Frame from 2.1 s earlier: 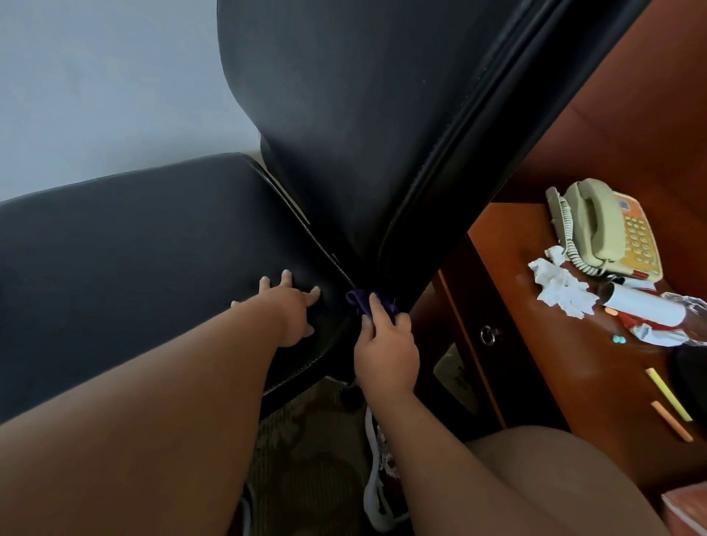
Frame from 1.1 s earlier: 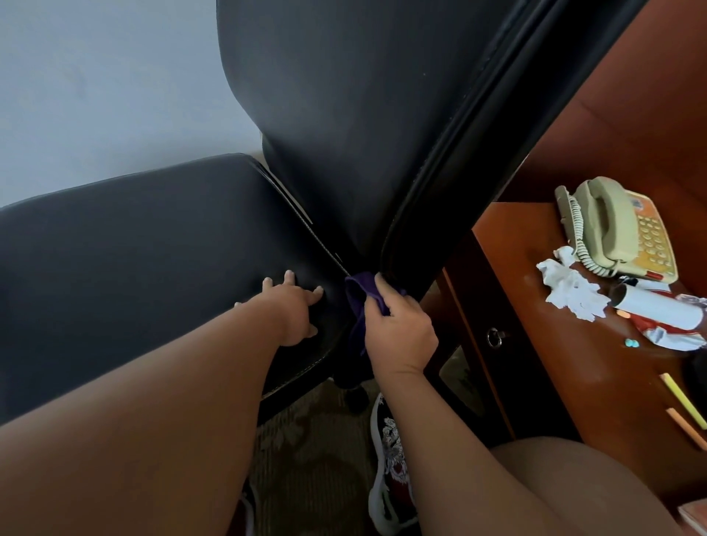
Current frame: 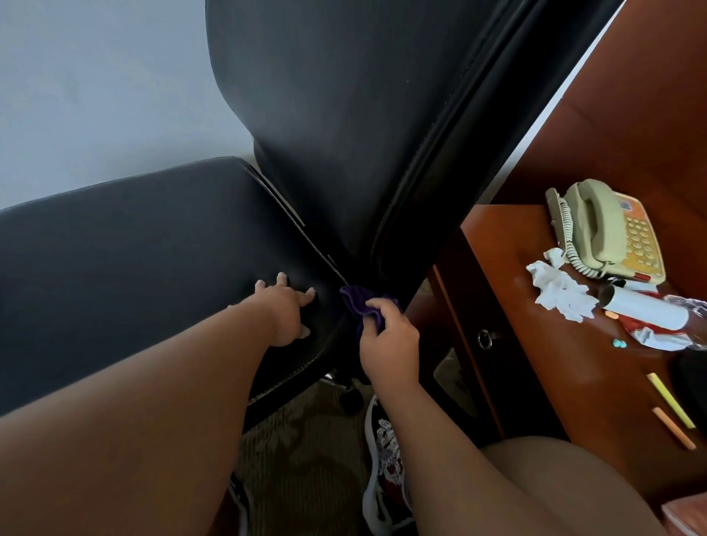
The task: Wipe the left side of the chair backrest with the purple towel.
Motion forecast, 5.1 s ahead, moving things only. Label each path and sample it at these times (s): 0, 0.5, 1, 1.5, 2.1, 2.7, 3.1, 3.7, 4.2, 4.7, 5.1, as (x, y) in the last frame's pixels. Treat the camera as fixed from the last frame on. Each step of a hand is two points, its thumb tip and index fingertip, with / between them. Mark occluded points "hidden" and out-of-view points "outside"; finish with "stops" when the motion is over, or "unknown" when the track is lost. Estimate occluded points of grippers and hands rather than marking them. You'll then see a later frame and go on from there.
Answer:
purple towel: (361, 303) (369, 310) (381, 309) (384, 302) (378, 309) (373, 309) (374, 303) (382, 300) (368, 305) (350, 282) (353, 296)
right hand: (366, 315)/(364, 300) (380, 317)/(383, 307) (385, 296)/(404, 284) (379, 296)/(399, 280) (376, 305)/(387, 286) (370, 312)/(383, 292) (373, 307)/(393, 282) (375, 300)/(403, 272) (352, 309)/(374, 281) (339, 288)/(355, 260) (330, 306)/(337, 281)

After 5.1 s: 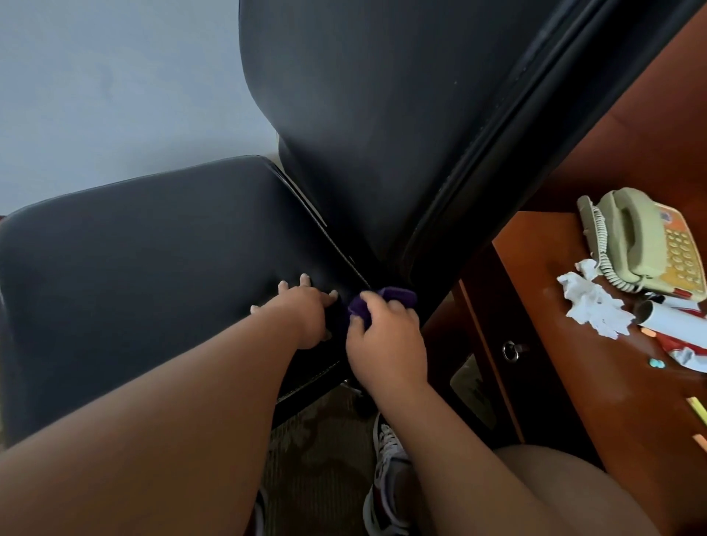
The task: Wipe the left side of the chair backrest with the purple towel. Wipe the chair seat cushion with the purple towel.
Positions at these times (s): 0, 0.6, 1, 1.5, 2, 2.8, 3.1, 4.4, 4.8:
purple towel: (378, 302) (351, 304) (342, 294) (344, 296) (338, 289) (330, 281) (338, 288) (343, 302) (335, 290)
left hand: (326, 334)/(334, 289) (325, 338)/(335, 291) (323, 340)/(330, 289) (323, 344)/(318, 283) (323, 343)/(319, 284) (323, 345)/(318, 292) (324, 341)/(319, 287) (319, 332)/(314, 263) (287, 346)/(282, 274)
right hand: (354, 312)/(361, 285) (348, 319)/(366, 287) (341, 307)/(355, 275) (343, 315)/(360, 287) (342, 306)/(353, 282) (331, 290)/(340, 271) (340, 303)/(357, 284) (346, 321)/(361, 292) (339, 302)/(345, 279)

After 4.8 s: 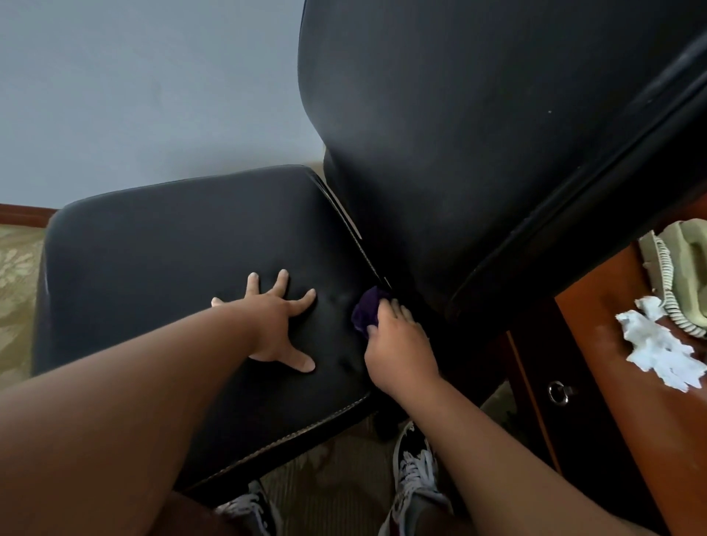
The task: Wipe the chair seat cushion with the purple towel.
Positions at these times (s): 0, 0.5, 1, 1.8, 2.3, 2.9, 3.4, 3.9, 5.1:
purple towel: (369, 311) (346, 276) (360, 301) (344, 298) (347, 302) (335, 275) (339, 279) (343, 233) (332, 233)
right hand: (372, 324)/(380, 298) (348, 286)/(359, 271) (357, 321)/(375, 294) (350, 314)/(359, 293) (343, 315)/(362, 285) (335, 290)/(352, 255) (337, 288)/(360, 261) (344, 248)/(344, 215) (327, 244)/(342, 223)

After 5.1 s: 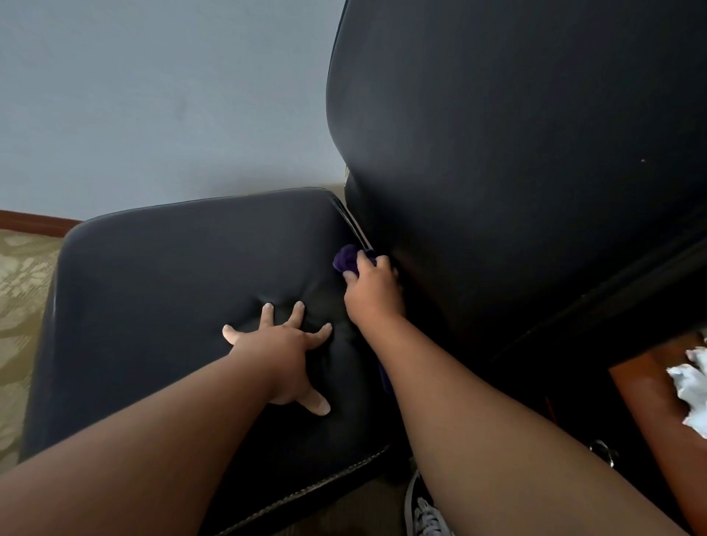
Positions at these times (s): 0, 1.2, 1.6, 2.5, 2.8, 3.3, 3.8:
purple towel: (351, 261) (381, 359) (381, 315) (376, 299) (401, 343) (367, 366) (414, 350)
right hand: (345, 272)/(362, 251) (374, 280)/(373, 274) (394, 337)/(396, 316) (388, 318)/(386, 304) (420, 359)/(423, 341) (363, 271)/(369, 262) (429, 377)/(428, 358)

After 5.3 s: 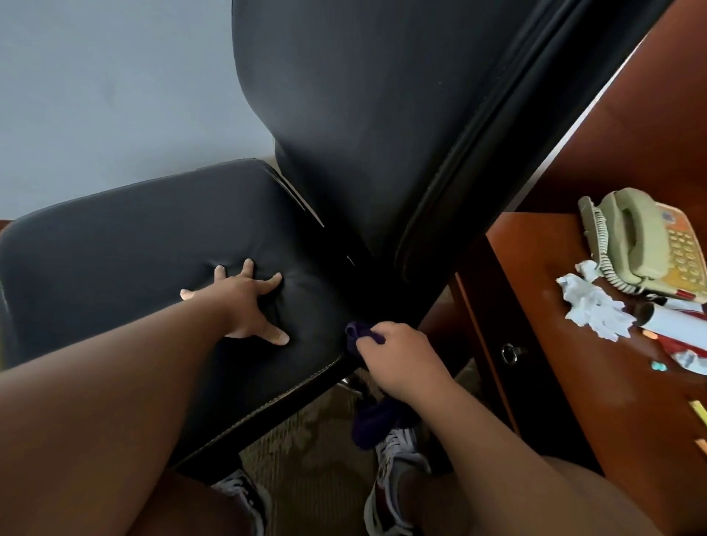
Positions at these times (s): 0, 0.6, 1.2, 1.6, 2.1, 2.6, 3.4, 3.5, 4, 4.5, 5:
purple towel: (371, 381) (373, 331) (388, 321) (355, 330) (362, 353) (322, 389) (312, 385) (331, 382) (322, 410) (381, 312) (386, 335)
black leather swivel chair: (315, 234) (315, 234) (315, 234) (314, 232) (303, 234) (303, 234) (288, 225) stops
left hand: (292, 343)/(283, 274) (290, 342)/(282, 274) (294, 340)/(282, 274) (294, 339)/(281, 269) (248, 360)/(248, 318) (234, 382)/(239, 344) (254, 375)/(253, 337) (255, 375)/(252, 336) (252, 374)/(233, 328) (253, 375)/(233, 330) (260, 373)/(239, 328)
right hand: (364, 335)/(368, 353) (372, 322)/(380, 329) (385, 317)/(394, 325) (347, 330)/(358, 333) (351, 326)/(356, 339) (313, 371)/(319, 376) (305, 389)/(318, 396) (317, 359)/(329, 365) (310, 357)/(321, 374) (372, 310)/(380, 323) (376, 295)/(385, 302)

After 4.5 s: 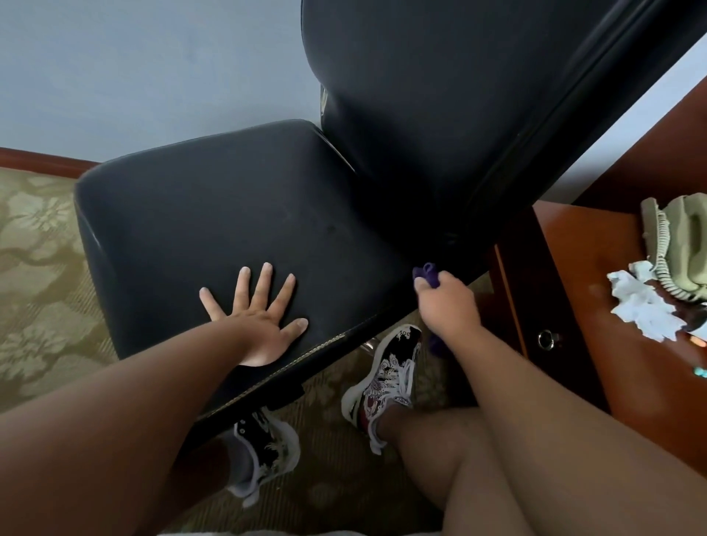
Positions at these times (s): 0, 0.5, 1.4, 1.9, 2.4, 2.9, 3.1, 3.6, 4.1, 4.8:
purple towel: (428, 280) (430, 301) (448, 253) (422, 351) (410, 309) (408, 305) (394, 351) (402, 285) (379, 310) (389, 314)
black leather swivel chair: (349, 186) (347, 184) (342, 178) (337, 173) (332, 173) (333, 175) (334, 173) (334, 175) (332, 173) (321, 172)
left hand: (306, 317)/(291, 276) (312, 316)/(295, 275) (326, 312)/(304, 273) (340, 305)/(312, 270) (344, 301)/(316, 267) (345, 302)/(316, 267) (343, 303)/(314, 268) (343, 303)/(316, 267) (345, 301)/(318, 267) (363, 295)/(335, 261)
right hand: (419, 277)/(425, 290) (427, 262)/(434, 270) (448, 235)/(452, 239) (393, 320)/(400, 329) (379, 281)/(388, 289) (392, 279)/(399, 294) (366, 307)/(371, 315) (394, 283)/(408, 297) (368, 306)/(381, 310) (375, 303)/(387, 315)

